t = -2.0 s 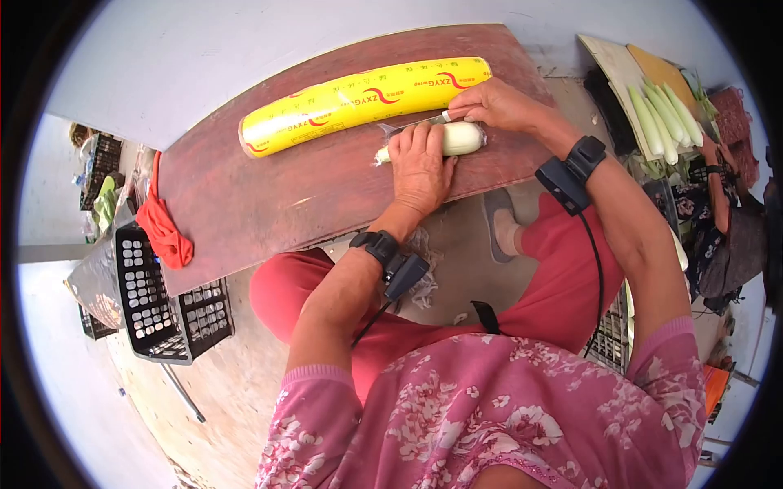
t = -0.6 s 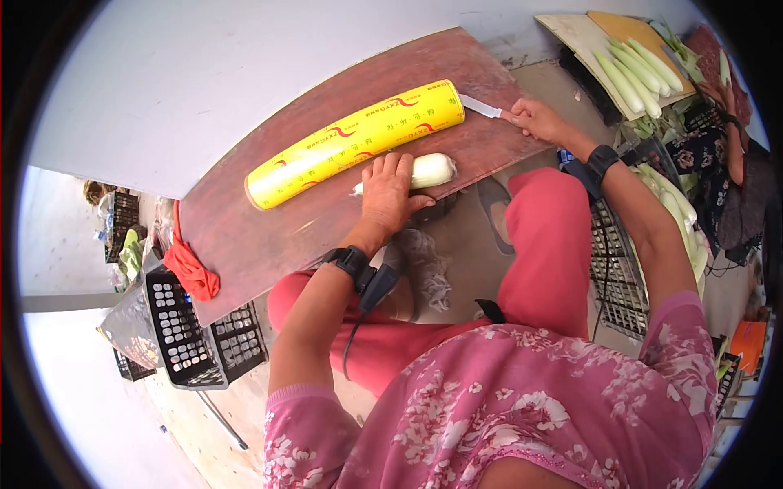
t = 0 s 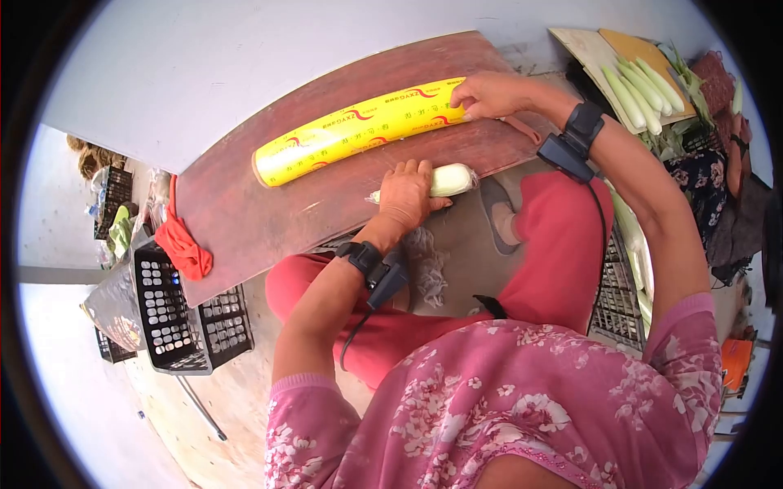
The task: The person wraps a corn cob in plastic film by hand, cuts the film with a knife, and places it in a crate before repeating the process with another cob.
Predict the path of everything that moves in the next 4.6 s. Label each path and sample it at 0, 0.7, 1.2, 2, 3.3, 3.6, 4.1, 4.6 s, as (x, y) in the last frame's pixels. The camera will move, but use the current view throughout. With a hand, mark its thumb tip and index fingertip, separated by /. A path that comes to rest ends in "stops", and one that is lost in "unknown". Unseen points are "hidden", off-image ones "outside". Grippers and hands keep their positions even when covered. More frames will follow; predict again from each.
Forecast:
pale green corn cob: (428, 185) (442, 160) (464, 146) (464, 156) (465, 158) (468, 162) (462, 156) (466, 162)
left hand: (445, 202)/(426, 172) (459, 175)/(451, 143) (475, 170)/(469, 138) (478, 165)/(476, 157) (460, 179)/(475, 166) (457, 182)/(483, 173) (432, 177)/(482, 166) (450, 179)/(481, 172)
right hand: (467, 121)/(456, 107) (466, 93)/(454, 85) (486, 79)/(476, 96) (477, 100)/(490, 102) (496, 126)/(502, 120) (488, 110)/(481, 101) (494, 122)/(472, 107) (491, 117)/(483, 108)

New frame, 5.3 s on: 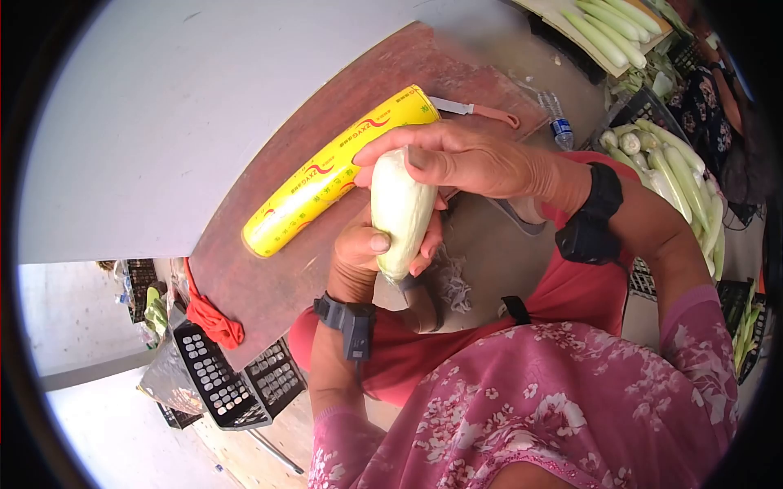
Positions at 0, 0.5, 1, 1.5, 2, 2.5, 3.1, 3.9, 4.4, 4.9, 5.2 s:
pale green corn cob: (403, 210) (399, 203) (401, 220) (407, 203) (411, 180) (399, 182) (405, 188) (398, 191) stops
left hand: (375, 242)/(441, 200) (372, 225)/(439, 191) (365, 246)/(443, 216) (406, 216)/(432, 193) (434, 196)/(410, 161) (422, 200)/(413, 167) (430, 203)/(423, 173) (404, 202)/(421, 181) (398, 201)/(424, 178) (405, 201)/(422, 188) (418, 200)/(407, 183)
right hand: (404, 159)/(364, 161) (402, 110)/(361, 139) (410, 171)/(383, 161) (413, 132)/(406, 123) (412, 112)/(406, 118) (411, 123)/(393, 116) (407, 117)/(414, 114) (404, 116)/(391, 124) (403, 113)/(389, 119) (403, 117)/(411, 119) (410, 133)/(421, 131)

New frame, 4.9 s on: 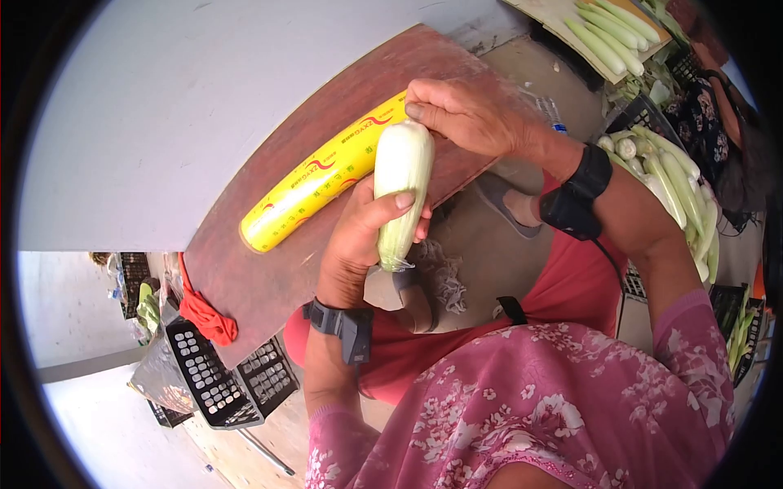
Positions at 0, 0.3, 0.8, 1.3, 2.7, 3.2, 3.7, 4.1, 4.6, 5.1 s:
pale green corn cob: (401, 188) (399, 185) (403, 181) (410, 183) (425, 189) (421, 175) (416, 184) (413, 191) (407, 202) (407, 188)
left hand: (407, 195)/(423, 184) (419, 195)/(408, 179) (426, 195)/(414, 179) (426, 189)/(420, 174) (443, 198)/(438, 182) (443, 194)/(436, 166) (422, 193)/(440, 177) (424, 198)/(436, 185) (422, 219)/(433, 198) (404, 186)/(429, 177)
right hand: (407, 113)/(414, 116) (413, 130)/(422, 128) (401, 124)/(407, 120) (404, 116)/(413, 98) (426, 133)/(418, 131) (440, 79)/(411, 101) (427, 100)/(427, 105) (424, 104)/(438, 118) (419, 111)/(439, 137) (410, 91)/(395, 145)

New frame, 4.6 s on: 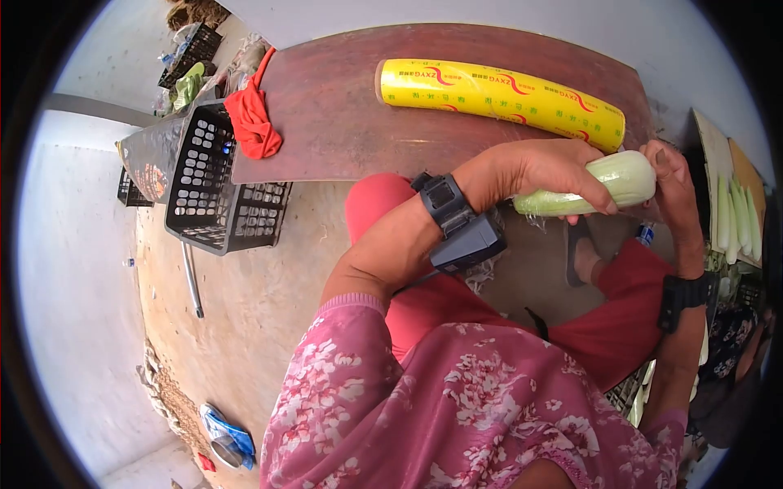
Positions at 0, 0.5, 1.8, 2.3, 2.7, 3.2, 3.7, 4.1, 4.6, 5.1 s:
pale green corn cob: (591, 186) (601, 177) (657, 166) (649, 160) (662, 144) (683, 140) (607, 113) (616, 121) stops
left hand: (614, 212)/(611, 203) (622, 179)/(622, 188) (645, 211)/(641, 204) (627, 203)/(624, 185) (621, 232)/(613, 234) (623, 105)/(654, 158) (622, 123)/(615, 109) (644, 169)/(632, 123) (591, 74)/(585, 69) (567, 51)/(570, 66)
right hand: (657, 146)/(642, 171) (658, 128)/(610, 141) (712, 119)/(674, 116) (708, 117)/(671, 109) (727, 128)/(691, 113) (715, 160)/(694, 118) (651, 186)/(671, 110) (611, 185)/(627, 122) (619, 167)/(641, 125) (623, 161)/(646, 122)

